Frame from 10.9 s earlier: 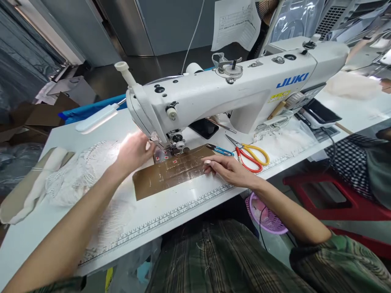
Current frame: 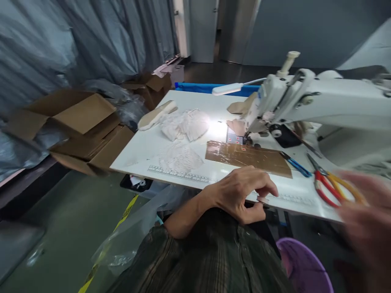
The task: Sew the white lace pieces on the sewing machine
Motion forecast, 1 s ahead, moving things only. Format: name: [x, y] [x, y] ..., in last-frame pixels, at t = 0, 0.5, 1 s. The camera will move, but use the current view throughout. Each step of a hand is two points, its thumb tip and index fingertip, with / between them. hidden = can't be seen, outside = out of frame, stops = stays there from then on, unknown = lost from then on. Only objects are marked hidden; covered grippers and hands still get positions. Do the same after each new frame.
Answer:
small metal bobbin with white thread: [262, 201] [268, 197] [238, 179]
left hand: [256, 203]/[273, 199] [263, 200]/[279, 197] [236, 182]/[244, 174]

